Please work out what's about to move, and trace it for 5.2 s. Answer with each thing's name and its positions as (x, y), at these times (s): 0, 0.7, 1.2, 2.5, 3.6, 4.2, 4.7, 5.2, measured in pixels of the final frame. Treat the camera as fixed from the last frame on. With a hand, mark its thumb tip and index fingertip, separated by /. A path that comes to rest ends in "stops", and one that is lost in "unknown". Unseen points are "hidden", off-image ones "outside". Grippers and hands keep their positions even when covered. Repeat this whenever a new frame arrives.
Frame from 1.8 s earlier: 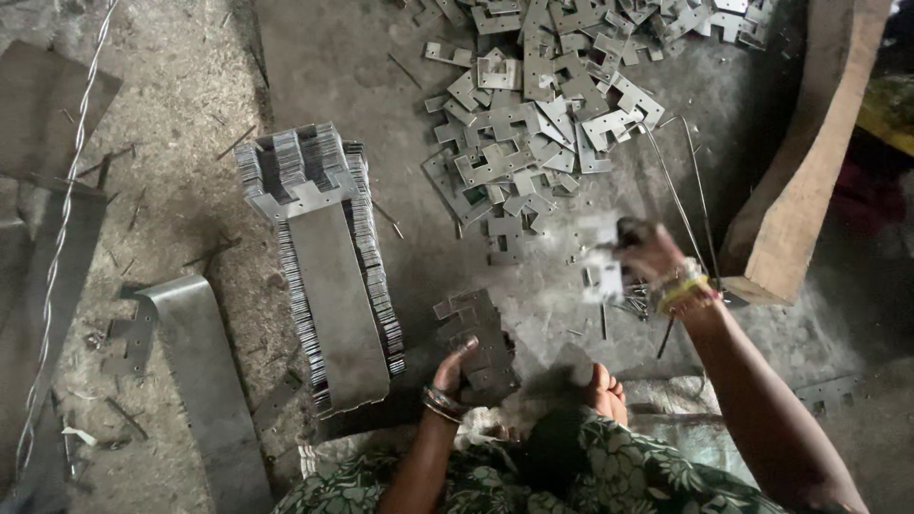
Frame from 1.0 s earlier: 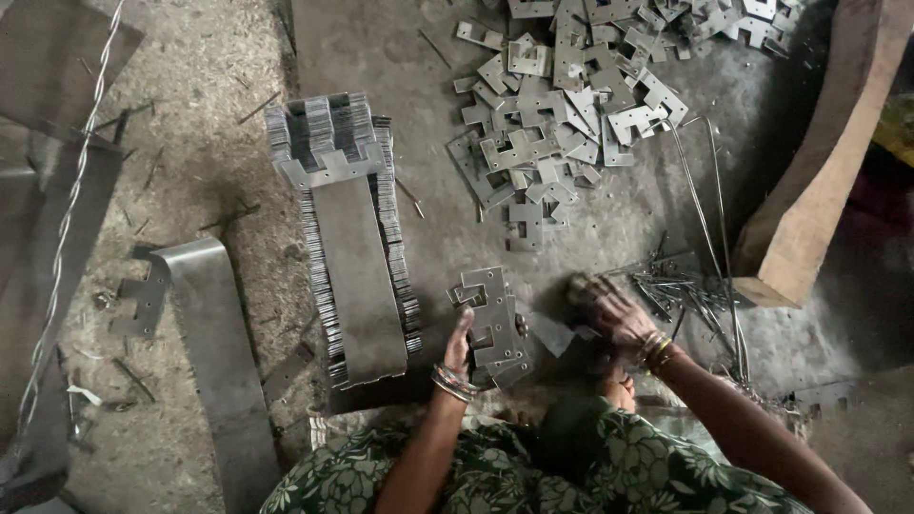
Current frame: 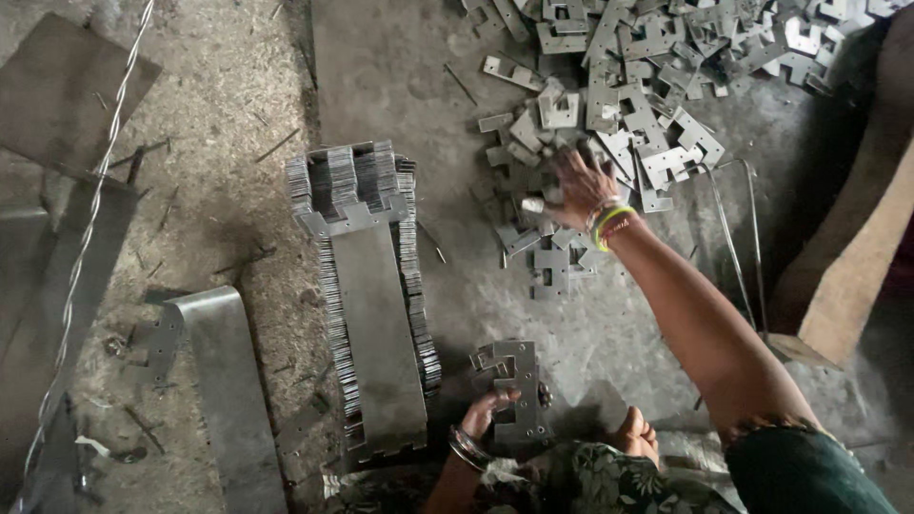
bunch of notched metal hinge plates: (514, 390) (505, 382) (503, 379) (510, 369) (517, 370) (513, 376) (513, 370) (513, 368)
left hand: (510, 382)/(528, 383) (481, 377)/(522, 365) (486, 366)/(518, 359) (486, 344)/(526, 349) (506, 350)/(531, 347) (492, 366)/(528, 357) (495, 371)/(524, 357) (491, 364)/(527, 353)
right hand: (529, 209)/(541, 143) (582, 274)/(587, 240) (587, 260)/(586, 225) (621, 292)/(646, 284) (608, 328)/(597, 297) (648, 258)/(650, 230) (614, 229)/(589, 193) (618, 280)/(589, 249)

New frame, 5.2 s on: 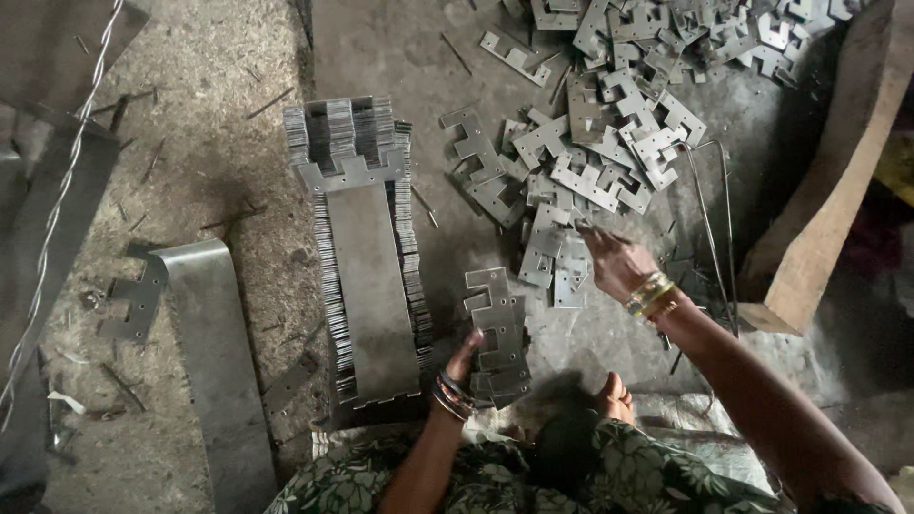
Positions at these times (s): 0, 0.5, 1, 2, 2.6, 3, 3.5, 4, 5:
bunch of notched metal hinge plates: (498, 337) (489, 336) (488, 338) (495, 334) (490, 344) (492, 336) (502, 336) (509, 337) (394, 278)
left hand: (478, 331)/(512, 323) (480, 335)/(511, 325) (479, 340)/(498, 331) (486, 334)/(504, 325) (492, 337)/(505, 332) (486, 330)/(505, 324) (491, 331)/(515, 332) (499, 335)/(520, 331) (393, 312)/(367, 249)
right hand: (601, 253)/(574, 223) (563, 250)/(522, 239) (571, 250)/(531, 236) (591, 277)/(595, 265) (557, 246)/(574, 214) (561, 284)/(565, 260) (587, 268)/(583, 239) (547, 342)/(550, 306) (401, 310)/(437, 224)

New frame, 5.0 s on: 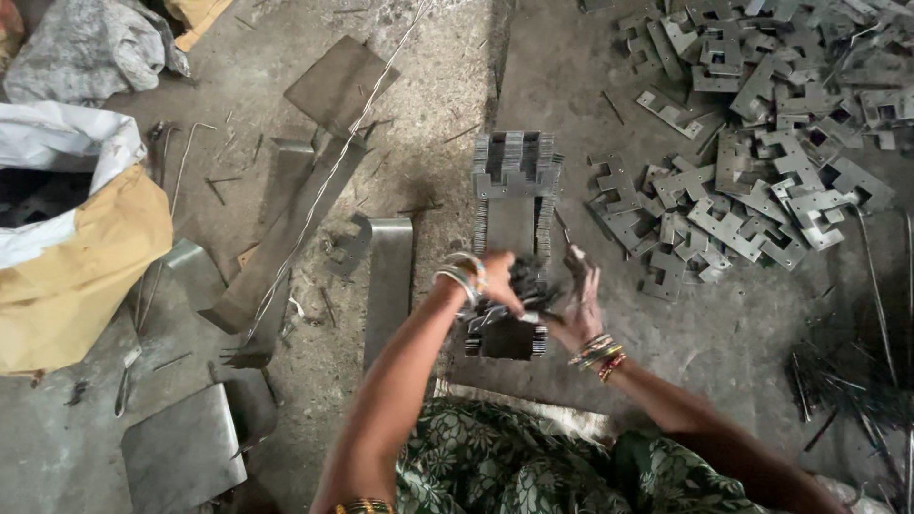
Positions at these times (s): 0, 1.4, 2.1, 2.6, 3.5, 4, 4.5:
bunch of notched metal hinge plates: (528, 288) (512, 288) (515, 275) (508, 203) stops
left hand: (522, 317)/(509, 263) (466, 259)/(466, 255) (524, 305)/(454, 283) (533, 318)/(473, 264) (472, 196)/(464, 178) (631, 410)/(626, 397) (612, 391)/(615, 383)
right hand: (531, 313)/(578, 245) (519, 314)/(539, 254) (533, 292)/(509, 246) (512, 229)/(523, 149) (545, 256)/(581, 186) (728, 265)/(737, 212) (726, 322)/(727, 279)

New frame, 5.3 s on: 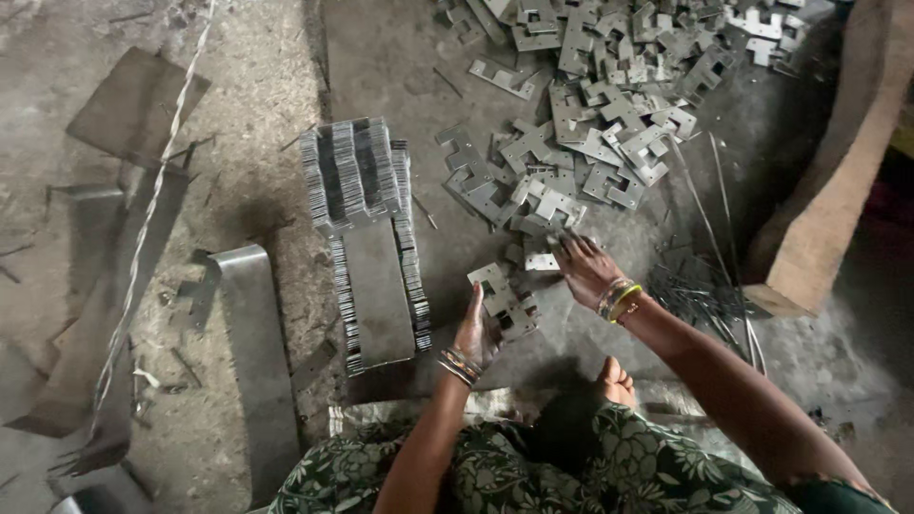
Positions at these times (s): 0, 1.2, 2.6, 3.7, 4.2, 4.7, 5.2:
notched metal hinge plate: (501, 300) (497, 326) (494, 305) (489, 294) stops
notched metal hinge plate: (550, 261) (583, 285) (562, 299) (557, 307) (571, 328) (549, 309) (558, 288)
left hand: (473, 287)/(496, 282) (513, 348)/(491, 315) (479, 298)/(464, 299) (466, 279)/(462, 290) (467, 270)/(453, 278) (471, 271)/(458, 278) (474, 270)/(463, 276)
right hand: (562, 272)/(544, 233) (597, 302)/(588, 284) (579, 325)/(580, 313) (575, 339)/(571, 315) (573, 332)/(561, 319) (576, 331)/(571, 320) (572, 320)/(572, 306)

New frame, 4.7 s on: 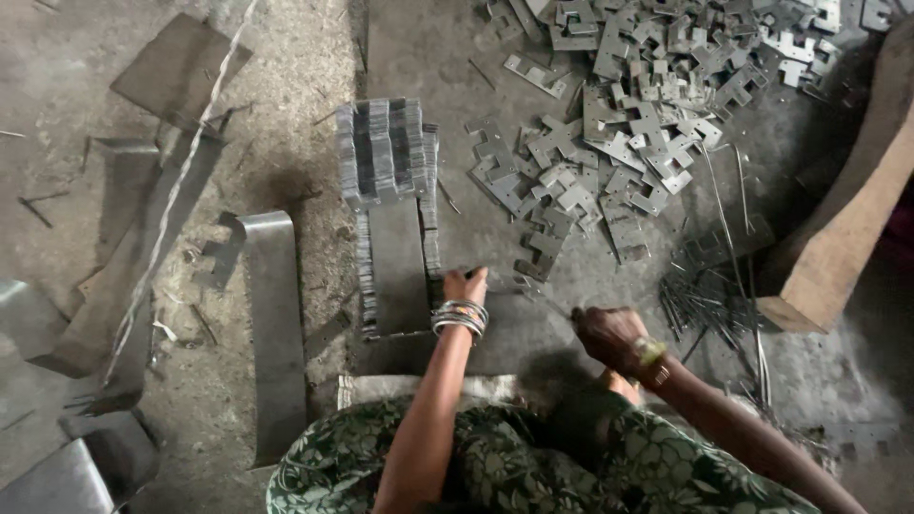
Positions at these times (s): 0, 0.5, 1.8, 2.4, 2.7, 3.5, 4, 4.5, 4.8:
notched metal hinge plate: (504, 286) (504, 286) (515, 284) (511, 287) (510, 284) (509, 285) (508, 283) (507, 291) (515, 307)
notched metal hinge plate: (560, 307) (573, 285) (583, 317) (589, 326) (578, 296) (589, 319) (552, 301) (570, 287) (586, 299)
left hand: (486, 264)/(471, 270) (488, 262)/(477, 269) (496, 263)/(490, 272) (496, 270)/(487, 272) (497, 273)/(491, 275) (495, 280)/(489, 284) (490, 281)/(485, 286) (495, 293)/(483, 296) (505, 323)/(480, 322)
right hand: (586, 331)/(582, 319) (584, 317)/(585, 304) (589, 340)/(588, 331) (577, 342)/(576, 317) (579, 338)/(584, 318) (578, 340)/(563, 316) (575, 340)/(577, 325) (574, 318)/(585, 316) (598, 308)/(599, 303)

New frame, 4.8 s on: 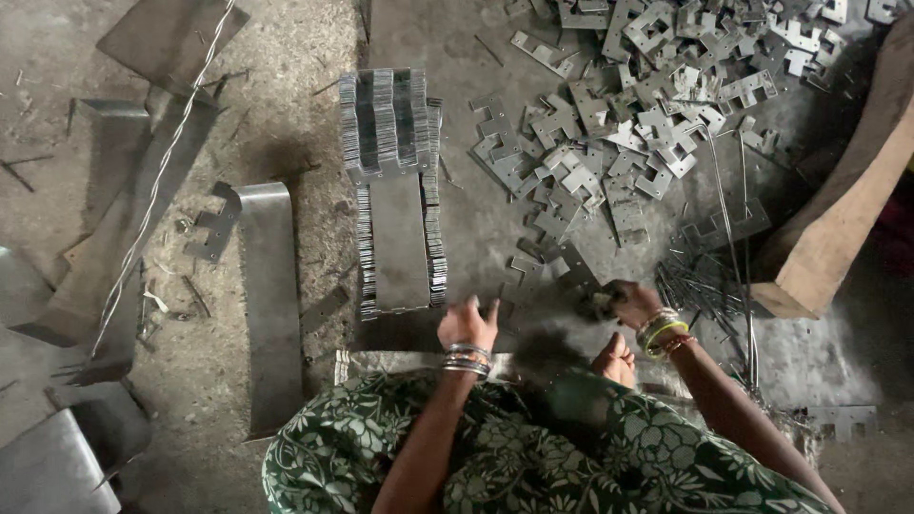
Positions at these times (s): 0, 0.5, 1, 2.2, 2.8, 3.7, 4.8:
notched metal hinge plate: (511, 290) (524, 276) hidden hidden hidden hidden hidden
notched metal hinge plate: (583, 283) (568, 268) hidden hidden hidden hidden hidden
small bunch of metal hinge plates: hidden hidden (507, 282) (489, 306) (497, 305) (495, 304) (485, 310)
left hand: (501, 305)/(476, 304) (525, 296)/(501, 270) (482, 259)/(497, 261) (475, 285)/(497, 284) (460, 274)/(503, 278) (456, 282)/(462, 274) (438, 286)/(488, 283)
right hand: (594, 292)/(595, 287) (568, 270)/(577, 250) (560, 250)/(548, 221) (569, 231)/(568, 204) (562, 260)/(570, 219) (620, 250)/(630, 230) (571, 236)/(537, 200)

